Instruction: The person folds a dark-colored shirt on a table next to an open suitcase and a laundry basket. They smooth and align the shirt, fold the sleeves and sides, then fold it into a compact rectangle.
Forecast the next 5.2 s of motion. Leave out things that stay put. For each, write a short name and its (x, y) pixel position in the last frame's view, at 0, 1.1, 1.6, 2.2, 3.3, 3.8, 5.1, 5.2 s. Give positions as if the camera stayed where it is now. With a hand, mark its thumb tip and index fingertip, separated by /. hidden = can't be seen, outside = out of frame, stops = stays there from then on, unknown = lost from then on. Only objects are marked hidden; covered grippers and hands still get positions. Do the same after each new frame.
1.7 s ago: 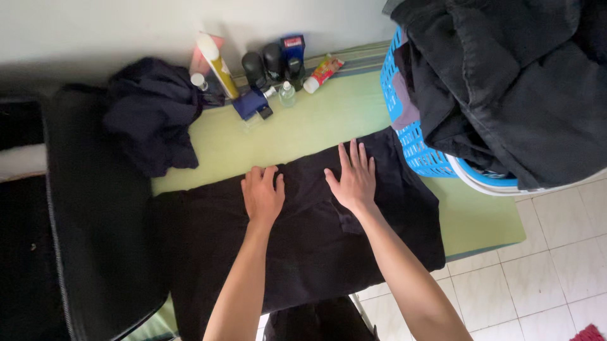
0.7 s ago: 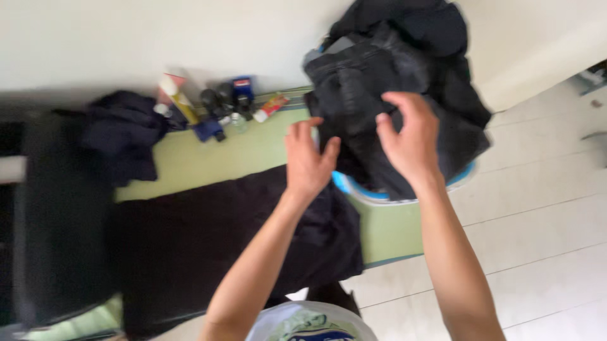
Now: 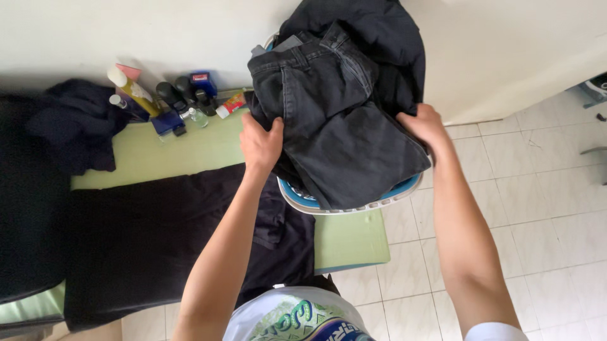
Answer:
black shirt: (190, 242) (190, 242) (190, 242) (190, 242) (170, 243) (162, 244) (168, 243) (169, 242)
blue laundry basket filled with dark clothes: (343, 118) (361, 116) (358, 116) (364, 131) stops
left hand: (279, 120)/(254, 117) (295, 120)/(274, 116) (291, 119)/(262, 110) (201, 180)/(197, 174) (211, 239)/(206, 239) (198, 229)/(190, 224) (181, 204)/(179, 200) (172, 193)/(171, 189)
right hand: (401, 117)/(404, 116) (415, 117)/(413, 118) (414, 102)/(427, 86) (226, 188)/(227, 184) (259, 228)/(272, 207) (262, 207)/(270, 197) (210, 213)/(209, 212) (211, 212)/(211, 212)

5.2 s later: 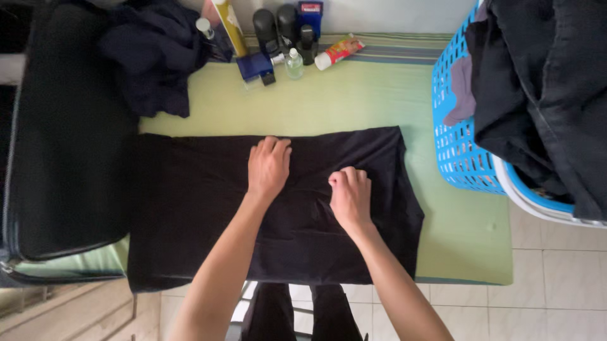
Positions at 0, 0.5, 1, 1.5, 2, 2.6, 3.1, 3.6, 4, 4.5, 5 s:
left hand: (288, 149)/(286, 143) (287, 148)/(279, 145) (300, 161)/(300, 138) (316, 162)/(320, 146) (332, 161)/(339, 143) (330, 159)/(337, 138) (334, 163)/(336, 135) (318, 164)/(317, 139) (195, 192)/(192, 175) (170, 184)/(164, 179) (176, 187)/(170, 181)
right hand: (331, 181)/(333, 181) (303, 135)/(303, 135) (319, 161)/(325, 151) (392, 153)/(408, 146) (400, 160)/(407, 164) (405, 126)/(408, 132) (334, 167)/(342, 146) (336, 157)/(344, 136) (232, 194)/(234, 188) (226, 186)/(219, 177) (207, 175)/(207, 169)

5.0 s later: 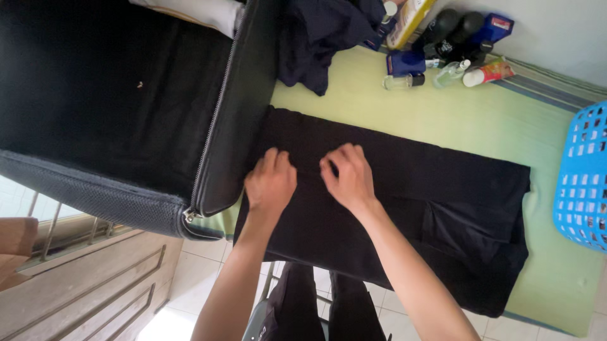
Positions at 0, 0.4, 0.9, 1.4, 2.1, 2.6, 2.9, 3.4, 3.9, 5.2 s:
black shirt: (384, 208) (388, 205) (388, 205) (382, 202) (377, 207) (369, 214) (366, 213) (380, 218) (385, 218) (379, 214)
left hand: (287, 164)/(283, 155) (283, 138)/(284, 124) (281, 141)/(280, 134) (281, 140)/(279, 125) (280, 145)/(278, 118) (407, 234)/(419, 227) (418, 248)/(428, 241) (420, 245)/(428, 242) (453, 198)/(446, 194) (424, 180)/(425, 173)
right hand: (327, 163)/(329, 157) (305, 151)/(294, 135) (277, 118)/(276, 105) (281, 112)/(279, 99) (372, 162)/(372, 145) (477, 236)/(497, 226) (465, 258)/(489, 247) (486, 260)/(488, 248) (500, 231)/(506, 204) (515, 219)/(522, 220)

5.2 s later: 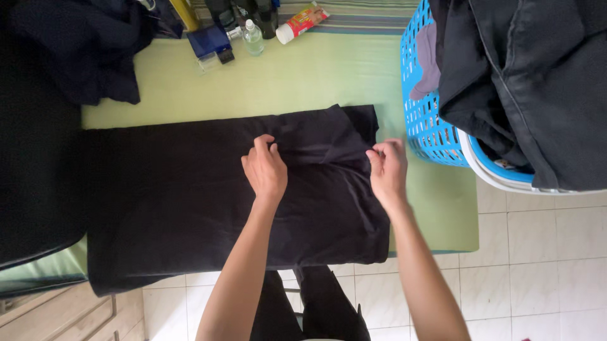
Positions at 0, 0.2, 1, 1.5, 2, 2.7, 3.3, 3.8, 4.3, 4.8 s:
black shirt: (237, 194) (236, 195) (237, 196) (237, 196) (234, 195) (236, 195) (240, 195) (243, 204) (220, 202) (223, 218)
left hand: (273, 146)/(270, 140) (277, 145)/(273, 144) (280, 151)/(278, 145) (281, 151)/(278, 145) (277, 149)/(279, 142) (285, 151)/(284, 137) (289, 154)/(283, 134) (231, 233)/(223, 206) (154, 248)/(139, 234) (118, 289)/(99, 296)
right hand: (369, 151)/(375, 150) (369, 158)/(376, 156) (366, 164)/(368, 166) (374, 169)/(373, 166) (344, 119)/(352, 121) (306, 155)/(306, 140) (350, 155)/(363, 130) (277, 216)/(280, 191) (258, 224)/(243, 206) (174, 272)/(154, 262)

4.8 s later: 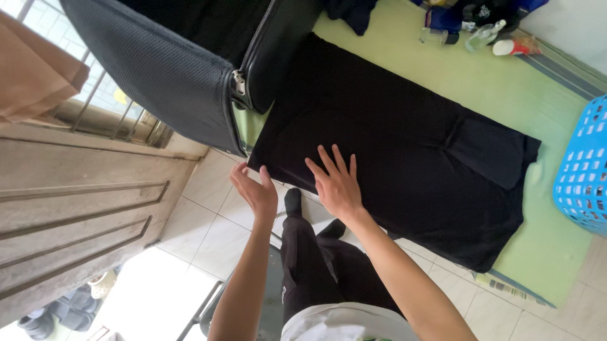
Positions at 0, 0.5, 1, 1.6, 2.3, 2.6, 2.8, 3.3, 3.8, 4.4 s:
black shirt: (394, 156) (397, 159) (402, 148) (416, 140) (423, 125) (422, 123) (417, 125) (415, 128) (415, 137) (428, 147)
left hand: (262, 167)/(246, 163) (258, 153)/(245, 141) (278, 139)/(280, 123) (300, 104)/(295, 102) (308, 82)/(300, 83) (333, 101)/(327, 80) (369, 137)/(366, 121) (339, 123)/(339, 101) (432, 199)/(417, 187) (465, 194)/(448, 195)
right hand: (316, 179)/(307, 160) (307, 188)/(311, 169) (372, 183)/(371, 175) (406, 173)/(408, 172) (410, 134)/(422, 135) (406, 133)/(418, 133) (388, 130)/(399, 123) (398, 147)/(398, 139) (486, 223)/(507, 219) (510, 236)/(513, 242)

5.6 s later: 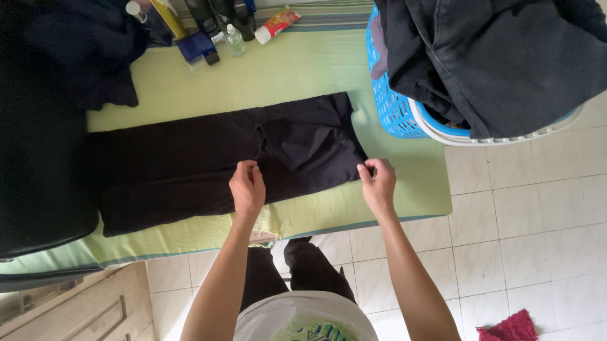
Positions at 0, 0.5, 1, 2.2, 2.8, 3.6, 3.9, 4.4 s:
left hand: (255, 167)/(254, 166) (248, 165)/(249, 162) (235, 176)/(234, 170) (150, 192)/(151, 186) (140, 184)/(129, 187) (120, 232)/(111, 228) (120, 232)/(115, 231) (119, 234)/(107, 228)
right hand: (360, 165)/(366, 165) (364, 167)/(368, 164) (290, 169)/(292, 155) (238, 177)/(235, 169) (214, 185)/(212, 176) (204, 203)/(210, 176) (203, 206)/(210, 174) (201, 215)/(207, 176)

